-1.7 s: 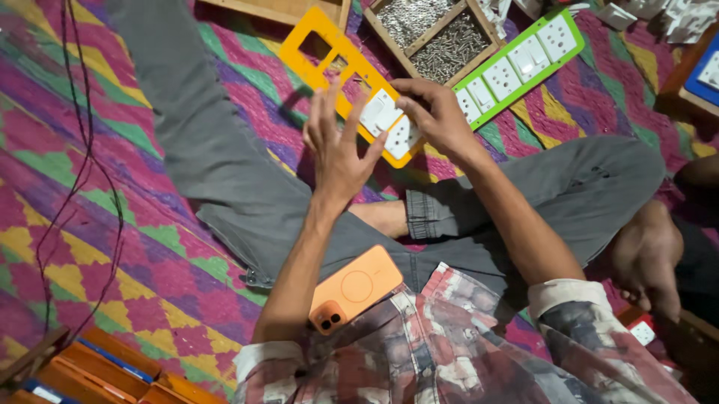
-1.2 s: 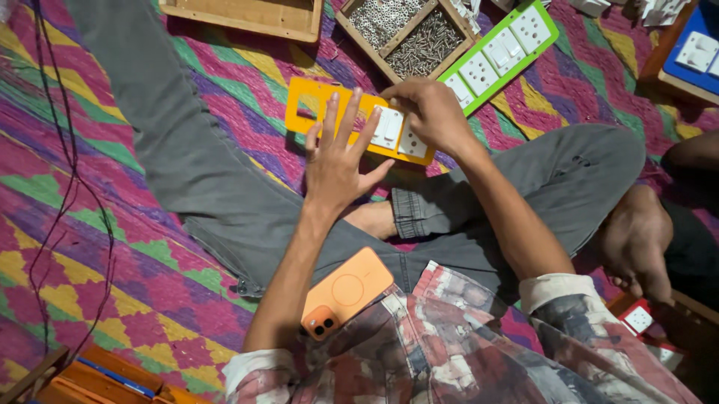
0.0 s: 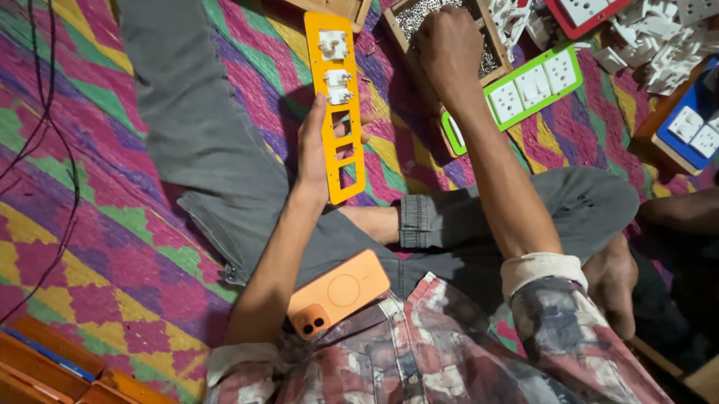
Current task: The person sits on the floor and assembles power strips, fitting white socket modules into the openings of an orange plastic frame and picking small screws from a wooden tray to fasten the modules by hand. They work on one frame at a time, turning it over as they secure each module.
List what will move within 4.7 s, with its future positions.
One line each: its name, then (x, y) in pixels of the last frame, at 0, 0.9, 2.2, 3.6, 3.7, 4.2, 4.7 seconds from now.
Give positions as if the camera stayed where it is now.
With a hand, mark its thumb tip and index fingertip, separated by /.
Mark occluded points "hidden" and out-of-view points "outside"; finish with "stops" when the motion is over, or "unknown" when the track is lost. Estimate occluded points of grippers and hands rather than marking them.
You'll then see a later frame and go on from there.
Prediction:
orange plastic power strip frame with white modules: (336, 109) (348, 112) (355, 122) stops
left hand: (316, 98)/(350, 94) (325, 99)/(362, 98) (328, 103)/(371, 108) (331, 104)/(370, 110) stops
right hand: (423, 35)/(427, 34) (420, 30)/(423, 31) (383, 112)/(381, 102) (382, 118)/(379, 106) (381, 117)/(379, 106) (383, 117)/(383, 107) (384, 117)/(385, 107)

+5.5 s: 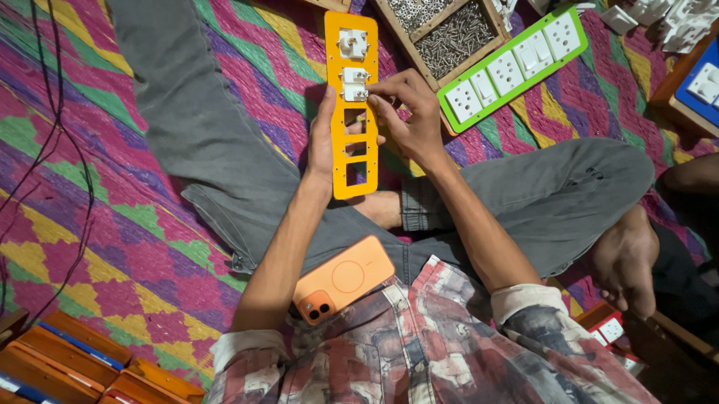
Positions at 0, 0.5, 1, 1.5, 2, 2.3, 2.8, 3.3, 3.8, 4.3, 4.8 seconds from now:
right hand: (374, 100)/(372, 85) (378, 98)/(373, 85) (375, 100)/(374, 89) (375, 101)/(378, 93) (376, 99)/(382, 93) (375, 99)/(379, 92) (380, 99)/(383, 91) (385, 100)/(389, 93) (379, 100)/(381, 88) (376, 101)/(374, 88) (375, 101)/(375, 89)

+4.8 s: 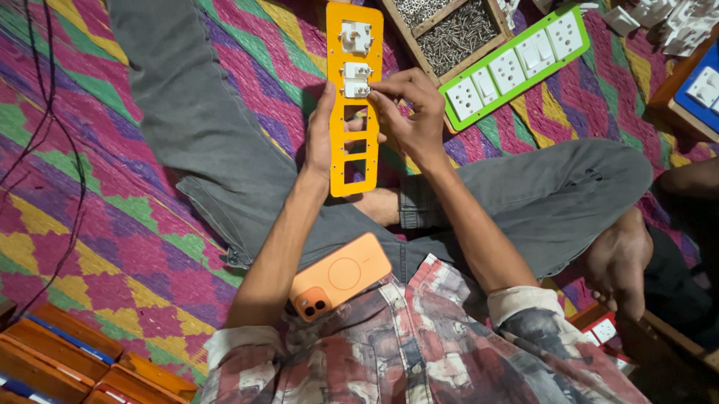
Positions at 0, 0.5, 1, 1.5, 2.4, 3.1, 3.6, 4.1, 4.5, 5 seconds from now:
left hand: (325, 84)/(364, 86) (324, 87)/(368, 87) (320, 87)/(371, 84) (319, 86)/(373, 83) (320, 86)/(373, 85) (342, 92)/(366, 87) (341, 92)/(367, 91) (341, 92)/(366, 90) (336, 87)/(367, 88) (335, 87)/(367, 90)
right hand: (375, 96)/(376, 84) (377, 99)/(383, 89) (377, 106)/(373, 89) (377, 105)/(384, 92) (379, 102)/(384, 88) (380, 99)/(385, 89) (380, 98)/(385, 89) (379, 99)/(382, 87) (383, 96)/(388, 88) (420, 46)/(423, 40)

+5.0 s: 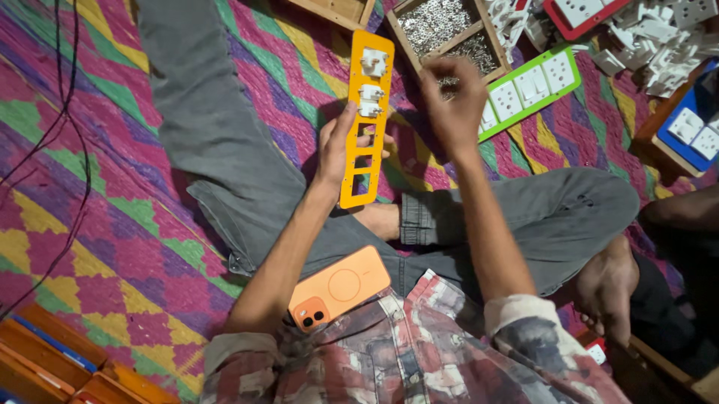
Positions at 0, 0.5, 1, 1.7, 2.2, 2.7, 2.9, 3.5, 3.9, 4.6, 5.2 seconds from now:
left hand: (347, 105)/(376, 109) (345, 101)/(374, 106) (346, 101)/(376, 108) (338, 98)/(373, 107) (337, 102)/(372, 106) (341, 105)/(375, 105) (339, 105)/(377, 105) (335, 103)/(378, 107) stops
right hand: (428, 72)/(430, 68) (467, 32)/(470, 32) (408, 47)/(414, 44) (428, 66)/(426, 61) (390, 109)/(390, 96) (382, 112)/(381, 103) (383, 114)/(380, 104) (384, 114)/(384, 103) (381, 115)/(382, 103) (385, 117)/(391, 101) (382, 124)/(385, 105)

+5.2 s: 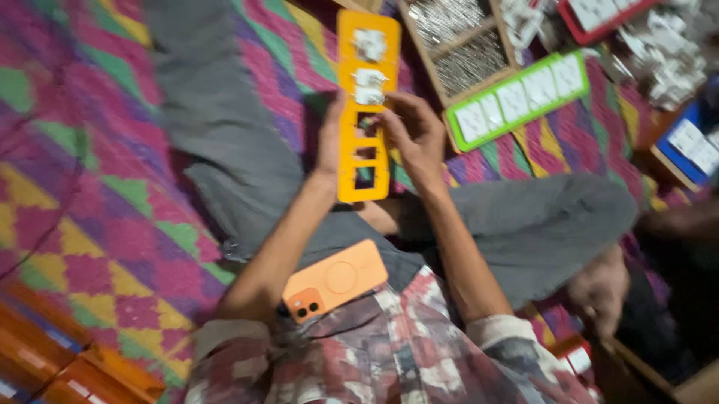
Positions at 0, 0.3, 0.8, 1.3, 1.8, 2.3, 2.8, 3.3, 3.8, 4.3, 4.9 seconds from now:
orange plastic power strip frame with white modules: (365, 108) (376, 108) (371, 119) (372, 114) (365, 114) (360, 129) (359, 100) (382, 125) (386, 104) (382, 115) (368, 169)
left hand: (338, 93)/(379, 101) (353, 86)/(385, 98) (356, 72)/(398, 84) (352, 70)/(395, 79) (345, 65)/(399, 78) (342, 61)/(387, 66) (351, 81)/(384, 73) (358, 106)/(377, 81) (367, 114)/(371, 86) (376, 123)/(363, 86) unknown
right hand: (388, 117)/(392, 97) (391, 106)/(397, 94) (392, 104)/(396, 94) (393, 96)/(403, 90) (159, 28)/outside outside outside (181, 1)/outside (212, 20)/outside (261, 99)/(233, 37) (277, 108)/(254, 49)

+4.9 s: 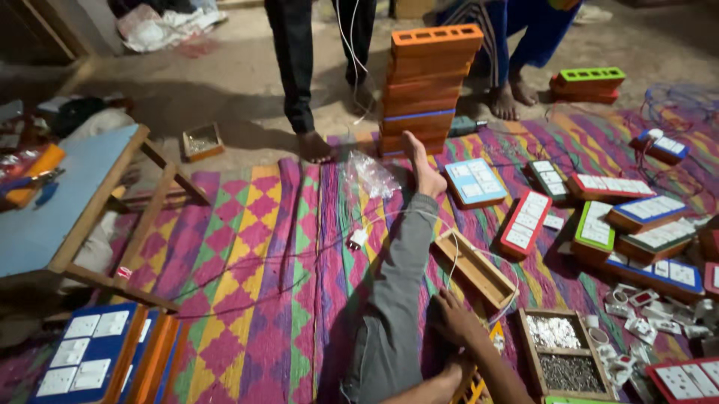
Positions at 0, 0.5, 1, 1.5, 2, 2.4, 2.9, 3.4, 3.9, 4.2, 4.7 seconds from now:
orange plastic power strip frame with white modules: (484, 368) (481, 371) (480, 374) (480, 380) (476, 394) (485, 376) (490, 372) (480, 375) (481, 388) (487, 390) (487, 402)
right hand: (422, 320)/(428, 285) (426, 312)/(430, 288) (422, 319)/(435, 284) (414, 333)/(438, 292) (420, 360)/(437, 307) (434, 329)/(443, 308) (431, 342)/(438, 311) (425, 331)/(433, 305) (429, 317)/(450, 303) (444, 301)/(478, 310) (444, 324)/(463, 328)

